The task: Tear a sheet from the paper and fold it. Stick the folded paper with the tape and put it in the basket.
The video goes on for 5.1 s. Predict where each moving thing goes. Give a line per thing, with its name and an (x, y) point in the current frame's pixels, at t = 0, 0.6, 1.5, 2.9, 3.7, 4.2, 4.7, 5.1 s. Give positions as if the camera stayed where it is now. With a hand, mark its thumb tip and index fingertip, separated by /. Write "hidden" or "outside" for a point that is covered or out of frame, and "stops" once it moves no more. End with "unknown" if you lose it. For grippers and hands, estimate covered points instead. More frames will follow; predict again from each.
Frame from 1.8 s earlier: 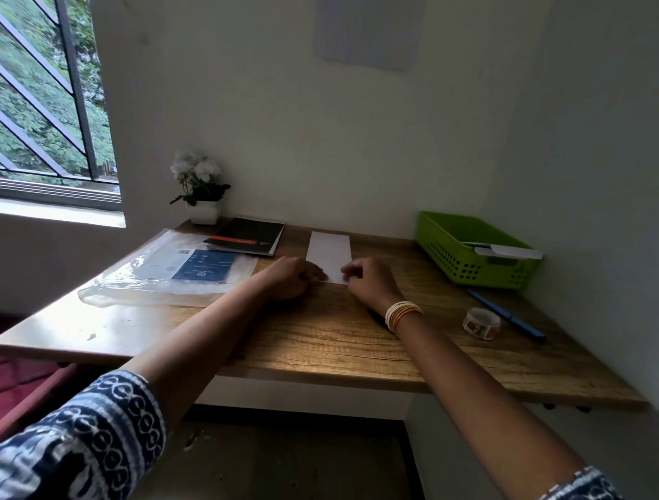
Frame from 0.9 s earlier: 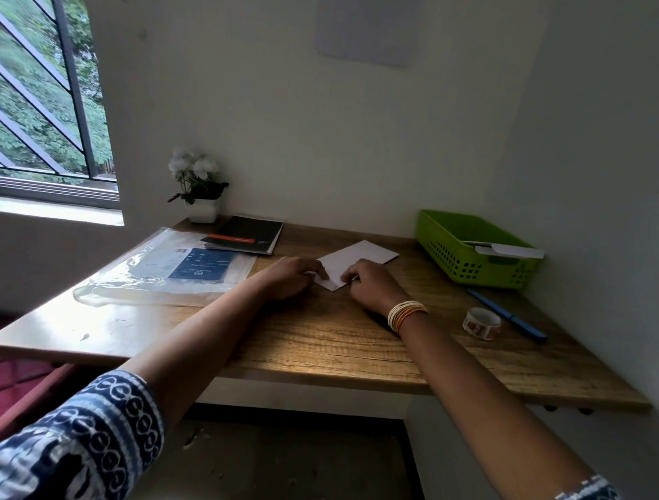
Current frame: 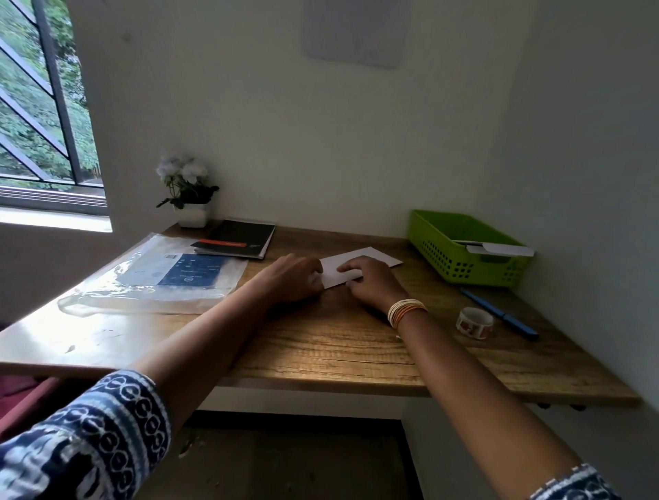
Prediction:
white folded paper envelope: (353, 265) (342, 261) (316, 245) (323, 287) stops
patterned tape roll: (475, 323) (475, 323) (475, 323) hidden (369, 256) (364, 260) (372, 267) (402, 289)
small piece of patterned tape: hidden hidden hidden hidden hidden hidden (381, 255) (416, 234)
left hand: (323, 280)/(324, 268) (314, 284)/(319, 265) (267, 230)/(275, 230) (387, 306)/(384, 290) (362, 257)/(367, 261) (357, 258)/(362, 260) (363, 264)/(367, 261) (397, 281)/(409, 272)
right hand: (350, 281)/(338, 268) (336, 270)/(338, 269) (367, 243)/(389, 228) (457, 311)/(466, 297) (374, 272)/(366, 268) (377, 259)/(375, 254) (390, 252)/(388, 250) (423, 240)/(424, 242)

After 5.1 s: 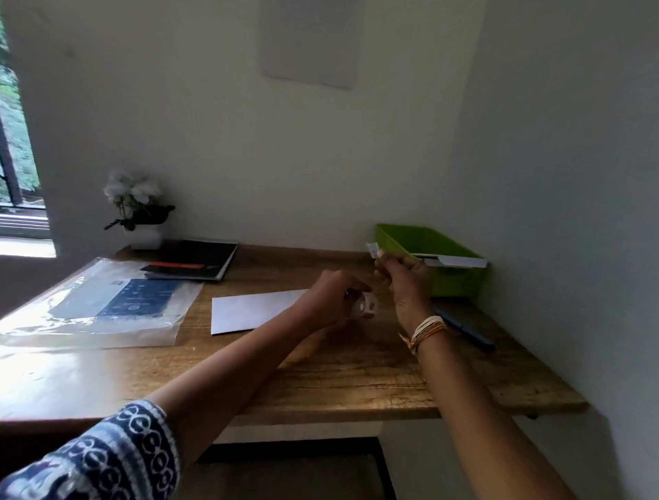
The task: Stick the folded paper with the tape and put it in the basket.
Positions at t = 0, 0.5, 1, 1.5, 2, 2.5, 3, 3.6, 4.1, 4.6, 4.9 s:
patterned tape roll: (364, 305) (401, 320) stops
small piece of patterned tape: (373, 249) (391, 249) (356, 265) (350, 275) (344, 279) (341, 288) stops
left hand: (357, 298)/(369, 287) (372, 278)/(379, 280) (347, 265)/(349, 269) (340, 270)/(342, 269) (331, 271)/(332, 263) (331, 282)/(336, 280) (333, 289)/(335, 285) (335, 288)/(339, 282) (334, 287)/(336, 287) (341, 297)/(336, 286) (336, 303)/(314, 285)
right hand: (380, 255)/(380, 258) (395, 251)/(395, 258) (352, 274)/(356, 277) (357, 266)/(360, 262) (350, 282)/(354, 282) (346, 292)/(352, 291) (337, 290)/(352, 292) (337, 292)/(350, 294) (349, 289)/(342, 289) (351, 290)/(347, 288) (347, 294)/(353, 293)

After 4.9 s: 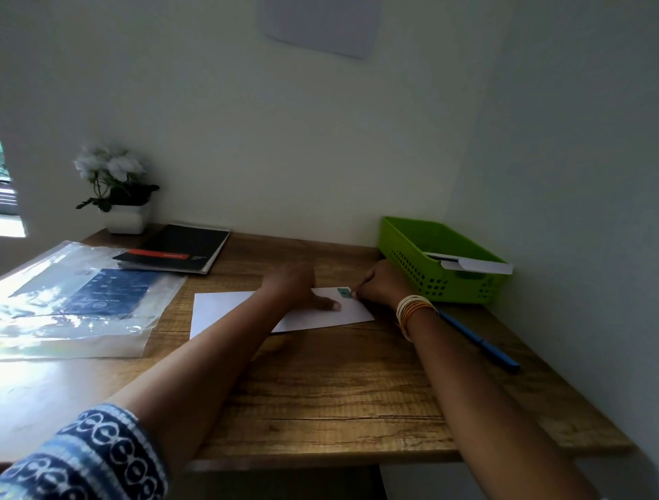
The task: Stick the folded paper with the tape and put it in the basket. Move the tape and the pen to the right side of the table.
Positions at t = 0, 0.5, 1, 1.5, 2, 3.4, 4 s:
white folded paper envelope: (278, 311) (280, 313) (296, 276) (283, 263) (332, 240) (467, 261) (467, 261)
patterned tape roll: (410, 329) (410, 329) (410, 329) (410, 329) (410, 329) (410, 329) (384, 297)
small piece of patterned tape: (345, 293) (330, 273) (247, 235) (217, 233) (287, 212) hidden hidden
blue pen: (478, 339) (478, 339) (478, 339) (478, 339) (478, 339) (478, 339) (424, 306)
left hand: (338, 305)/(314, 283) (311, 272)/(294, 274) (253, 252)/(256, 254) (249, 249)/(237, 252) (343, 240)/(334, 263) (441, 306)/(421, 293) (398, 308)/(384, 295)
right hand: (351, 295)/(357, 294) (346, 274)/(349, 274) (304, 272)/(327, 279) (333, 260)/(343, 278) (372, 257)/(372, 255) (490, 293)/(496, 297) (428, 314)/(433, 308)

